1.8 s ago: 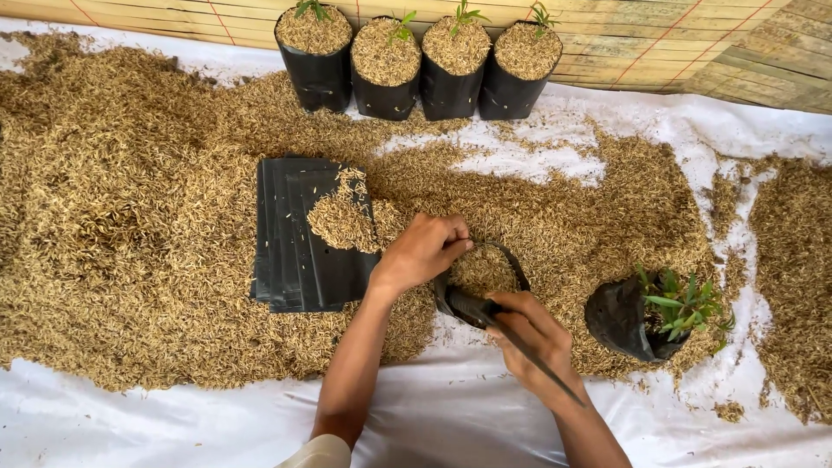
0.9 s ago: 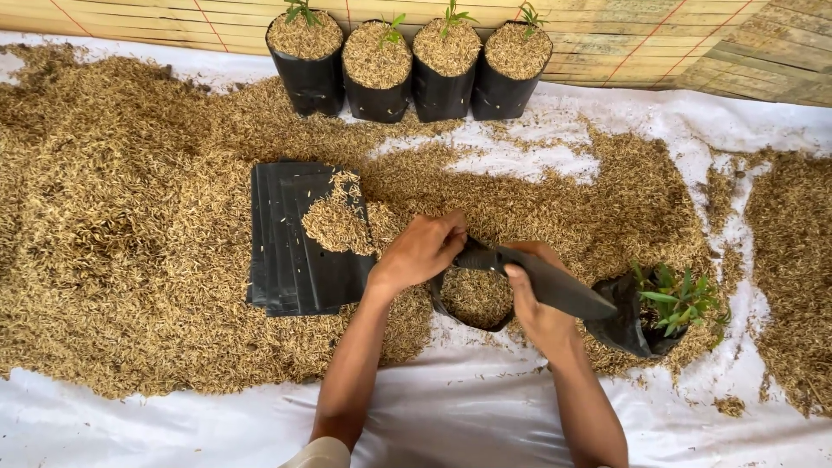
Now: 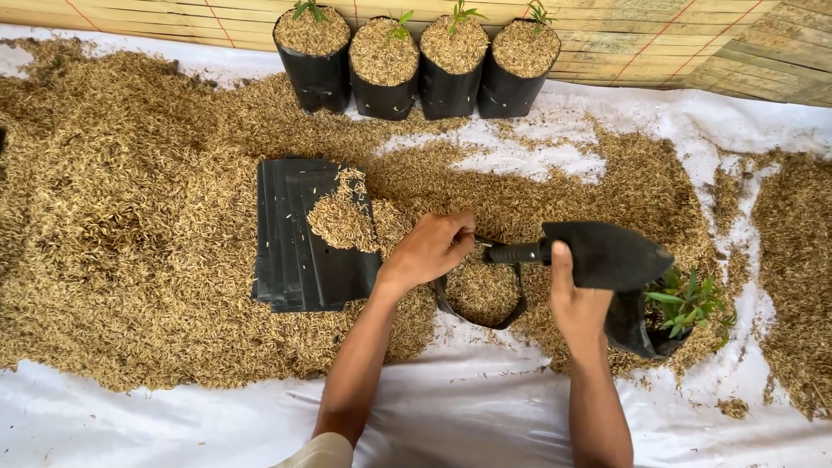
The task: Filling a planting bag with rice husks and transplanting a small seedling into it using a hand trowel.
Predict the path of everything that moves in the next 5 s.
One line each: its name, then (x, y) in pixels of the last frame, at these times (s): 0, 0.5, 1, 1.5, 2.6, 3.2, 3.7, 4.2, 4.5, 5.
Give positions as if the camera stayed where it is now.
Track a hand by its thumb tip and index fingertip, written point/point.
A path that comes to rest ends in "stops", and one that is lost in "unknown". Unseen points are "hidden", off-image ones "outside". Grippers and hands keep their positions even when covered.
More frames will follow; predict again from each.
dark metal hand trowel: (580, 254) (591, 257) (612, 259) (591, 299) (518, 354) (528, 324) (543, 332) (547, 323) (529, 320) (519, 324)
left hand: (465, 241)/(466, 247) (471, 245)/(475, 244) (482, 241)/(491, 239) (476, 241)/(479, 238) (465, 236)/(471, 239) stops
right hand: (557, 246)/(556, 239) (568, 250)/(583, 227) (593, 244)/(590, 240) (557, 291)/(567, 277) (502, 324)/(501, 324) (510, 298)/(510, 300) (524, 319)/(525, 313) (526, 302)/(528, 302) (512, 299)/(511, 301) (494, 307)/(498, 307)

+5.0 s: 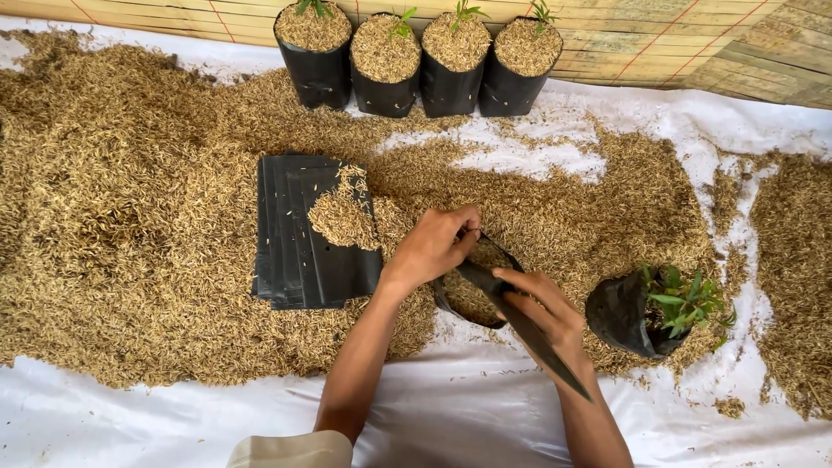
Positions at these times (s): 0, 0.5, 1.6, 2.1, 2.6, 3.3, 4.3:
dark metal hand trowel: (523, 322) (535, 328) (662, 207) (558, 201) (557, 193) (582, 224) (628, 209)
left hand: (469, 240)/(474, 239) (466, 240)/(476, 235) (471, 227)/(476, 224) (472, 230)/(478, 226) (470, 229)/(476, 224) (463, 221)/(469, 220) (469, 228)/(473, 224)
right hand: (497, 305)/(501, 305) (494, 323)/(500, 312) (689, 198)/(681, 212) (574, 207)/(569, 200) (577, 196)/(574, 190) (608, 225)/(600, 217) (648, 210)/(651, 197)

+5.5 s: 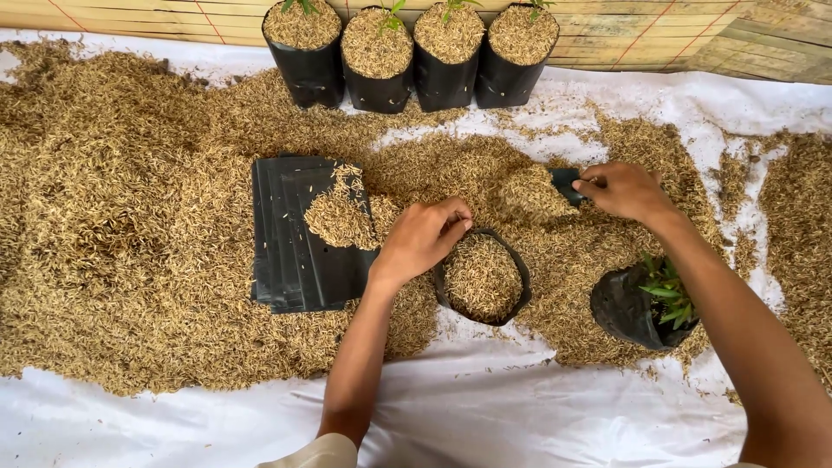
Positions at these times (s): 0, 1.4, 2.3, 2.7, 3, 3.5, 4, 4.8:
dark metal hand trowel: (564, 186) (597, 226) (587, 247) (609, 246) (613, 249) (602, 246) (610, 260) (611, 303)
left hand: (459, 229)/(469, 224) (496, 268)/(483, 223) (480, 217)/(472, 251) (475, 229)/(477, 235) (461, 238)/(468, 231) (461, 240)/(467, 238) (467, 240)/(470, 241) (471, 240)/(479, 234)
right hand: (578, 185)/(581, 184) (624, 241)/(634, 236) (567, 242)/(556, 246) (589, 240)/(589, 225) (602, 251)/(613, 229) (584, 244)/(588, 243) (594, 255)/(594, 245) (592, 297)/(572, 298)

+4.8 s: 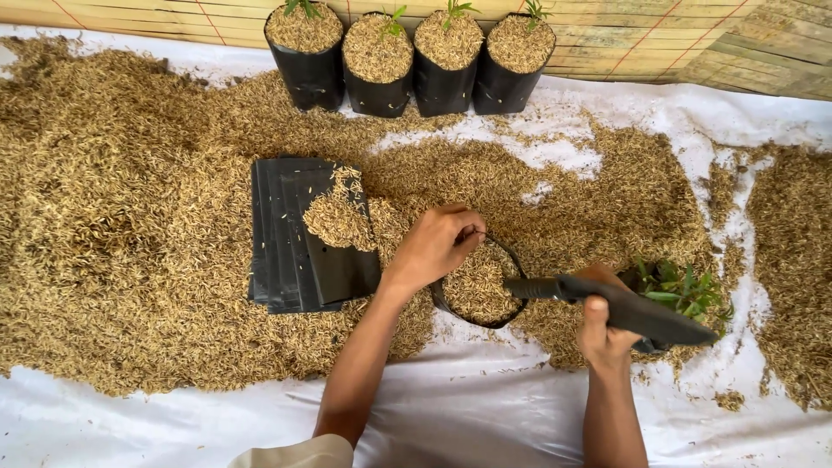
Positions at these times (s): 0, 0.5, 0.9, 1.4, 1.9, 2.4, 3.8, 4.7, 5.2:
dark metal hand trowel: (611, 303) (584, 348) (548, 377) (527, 379) (505, 379) (493, 374) (527, 257) (558, 246) (565, 262)
left hand: (473, 240)/(481, 234) (472, 234)/(482, 232) (469, 235)/(479, 236) (461, 235)/(464, 239) (456, 233)/(461, 238) (455, 235)/(461, 238) stops
right hand: (593, 296)/(573, 298) (552, 337)/(553, 330) (531, 370)/(523, 354) (519, 363)/(515, 352) (498, 358)/(497, 350) (484, 350)/(487, 346) (514, 250)/(503, 259) (541, 237)/(534, 244) (548, 254)/(544, 256)

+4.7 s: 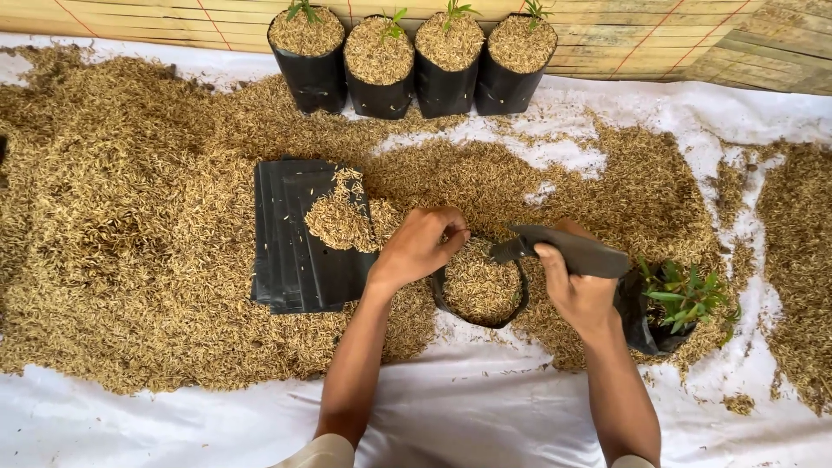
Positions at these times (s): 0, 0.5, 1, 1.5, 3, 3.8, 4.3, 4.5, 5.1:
dark metal hand trowel: (556, 247) (564, 264) (544, 261) (517, 284) (563, 345) (562, 213) (535, 206) (527, 231) (470, 345)
right hand: (539, 238)/(532, 245) (547, 255)/(543, 257) (530, 255)/(523, 259) (504, 274)/(495, 279) (533, 323)/(539, 323) (537, 206)/(525, 221) (509, 204)/(505, 214) (505, 229)/(497, 238) (468, 320)/(467, 317)

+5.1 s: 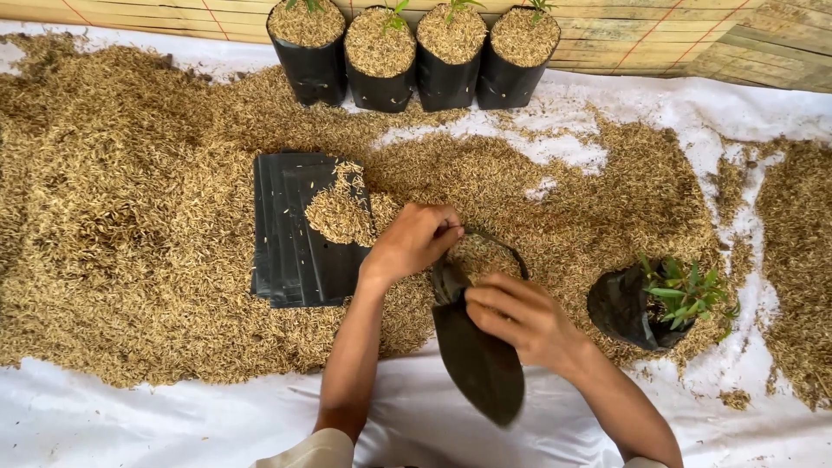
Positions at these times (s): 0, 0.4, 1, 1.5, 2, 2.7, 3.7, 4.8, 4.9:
dark metal hand trowel: (471, 341) (502, 382) (525, 382) (521, 364) (535, 375) (543, 303) (521, 166) (569, 248) (556, 262)
left hand: (452, 236)/(455, 237) (459, 235)/(461, 235) (457, 232)/(460, 234) (453, 234)/(459, 238) (454, 232)/(460, 235) (458, 239)/(462, 240) (462, 239)/(464, 240) (451, 219)/(457, 217) (454, 220)/(458, 218)
right hand: (469, 316)/(468, 313) (494, 344)/(496, 350) (512, 348)/(517, 353) (513, 329)/(515, 330) (516, 348)/(522, 348) (505, 289)/(519, 286) (548, 174)/(531, 164) (597, 253)/(582, 246) (580, 266)/(570, 257)

